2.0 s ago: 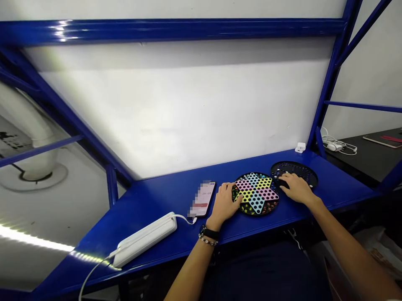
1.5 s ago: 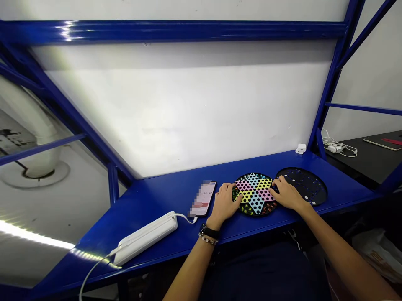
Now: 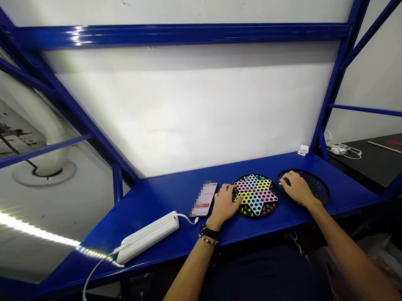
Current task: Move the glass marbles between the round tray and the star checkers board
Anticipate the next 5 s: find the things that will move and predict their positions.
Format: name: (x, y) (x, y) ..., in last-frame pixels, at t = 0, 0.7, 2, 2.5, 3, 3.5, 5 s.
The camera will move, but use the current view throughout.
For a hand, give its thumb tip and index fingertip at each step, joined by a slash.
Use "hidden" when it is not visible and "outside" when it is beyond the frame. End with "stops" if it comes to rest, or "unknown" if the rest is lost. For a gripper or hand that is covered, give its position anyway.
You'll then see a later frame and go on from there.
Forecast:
right hand: (281, 179)/(282, 183) (270, 186)/(274, 194) (283, 169)/(291, 183) (267, 177)/(265, 173) (255, 176)/(256, 177) (256, 174)/(263, 182) (260, 175)/(265, 182)

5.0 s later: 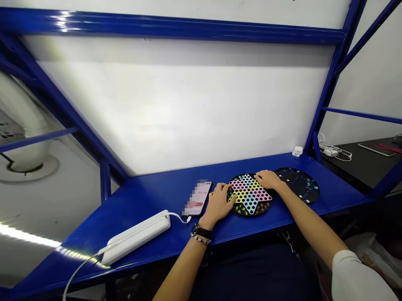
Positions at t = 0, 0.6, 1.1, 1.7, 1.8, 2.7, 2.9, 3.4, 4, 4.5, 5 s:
left hand: (234, 194)/(232, 186) (234, 194)/(231, 187) (232, 188)/(228, 186) (232, 189)/(228, 188) (232, 190)/(229, 190) (229, 185)/(227, 196) (227, 182)/(225, 195) (254, 189)/(253, 191) (231, 189)/(231, 189) (233, 189)/(232, 195) (232, 187)/(230, 197)
right hand: (255, 175)/(259, 183) (280, 167)/(283, 172) (272, 169)/(275, 173) (270, 172)/(273, 176) (270, 172)/(273, 176) (257, 169)/(263, 176) (242, 174)/(250, 182) (246, 176)/(247, 187) (259, 180)/(262, 187) (256, 182)/(259, 188) (255, 184)/(258, 189)

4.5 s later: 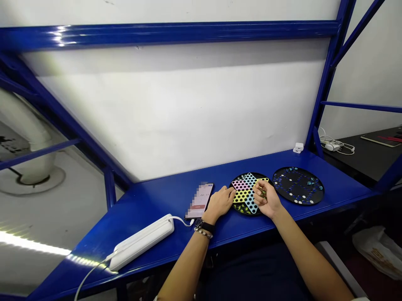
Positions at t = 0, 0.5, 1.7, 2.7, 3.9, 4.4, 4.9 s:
left hand: (235, 190)/(234, 195) (233, 187)/(232, 197) (232, 186)/(230, 183) (234, 188)/(233, 196) (227, 191)/(229, 191) (224, 173)/(231, 186) (264, 177)/(263, 171)
right hand: (257, 181)/(260, 187) (256, 183)/(259, 188) (255, 184)/(259, 190) (255, 183)/(259, 190) (254, 182)/(258, 190) (253, 181)/(255, 189) (262, 166)/(264, 173)

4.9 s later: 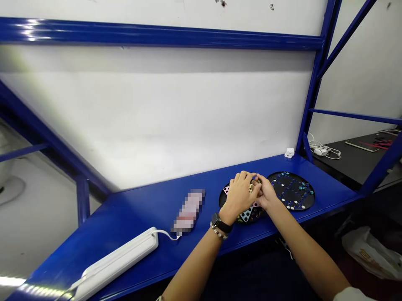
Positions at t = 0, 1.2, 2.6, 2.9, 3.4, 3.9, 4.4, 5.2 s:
left hand: (257, 184)/(256, 178) (236, 182)/(235, 187) (267, 178)/(263, 183) (261, 178)/(264, 178) (263, 216)/(263, 212) (266, 215)/(264, 209) (265, 215)/(258, 219) (271, 197)/(272, 197)
right hand: (255, 172)/(257, 179) (274, 177)/(278, 178) (256, 169)/(254, 179) (270, 163)/(276, 175) (285, 174)/(288, 182) (288, 171)/(294, 182) (286, 173)/(293, 183) (263, 187)/(268, 198)

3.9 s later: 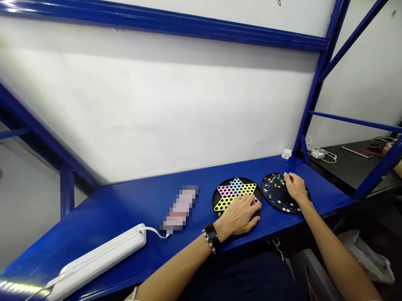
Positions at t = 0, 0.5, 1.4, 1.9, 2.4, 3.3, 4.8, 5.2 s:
star checkers board: (237, 200) (237, 200) (237, 200) (237, 200) (237, 200) (237, 200) (239, 192) (239, 192)
left hand: (260, 217)/(259, 210) (259, 216)/(252, 220) (266, 198)/(267, 198) (257, 215)/(254, 214) (255, 206)/(248, 218) (224, 214)/(220, 214) (220, 193)/(220, 198) (216, 187)/(215, 195)
right hand: (285, 173)/(290, 184) (283, 174)/(289, 185) (259, 187)/(263, 199) (274, 181)/(279, 194) (266, 183)/(272, 196) (288, 186)/(291, 193) (231, 224)/(234, 213) (233, 223)/(233, 214)

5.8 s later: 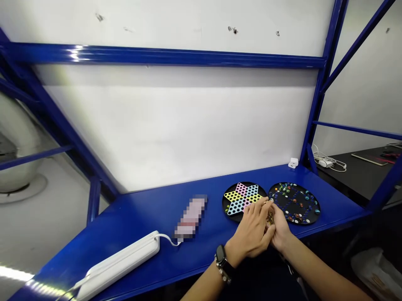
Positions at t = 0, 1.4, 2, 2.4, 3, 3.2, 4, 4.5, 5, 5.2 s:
left hand: (275, 226)/(275, 206) (234, 203)/(231, 209) (228, 198)/(228, 204) (272, 211)/(271, 210) (242, 197)/(241, 191) (243, 198)/(242, 191) (245, 201)/(246, 197) stops
right hand: (266, 200)/(263, 206) (264, 202)/(264, 210) (262, 201)/(262, 211) (263, 197)/(266, 210) (288, 193)/(290, 198) (272, 198)/(272, 191) (258, 210)/(254, 199) (305, 190)/(309, 186) (310, 193)/(308, 191) (308, 192)/(306, 192)

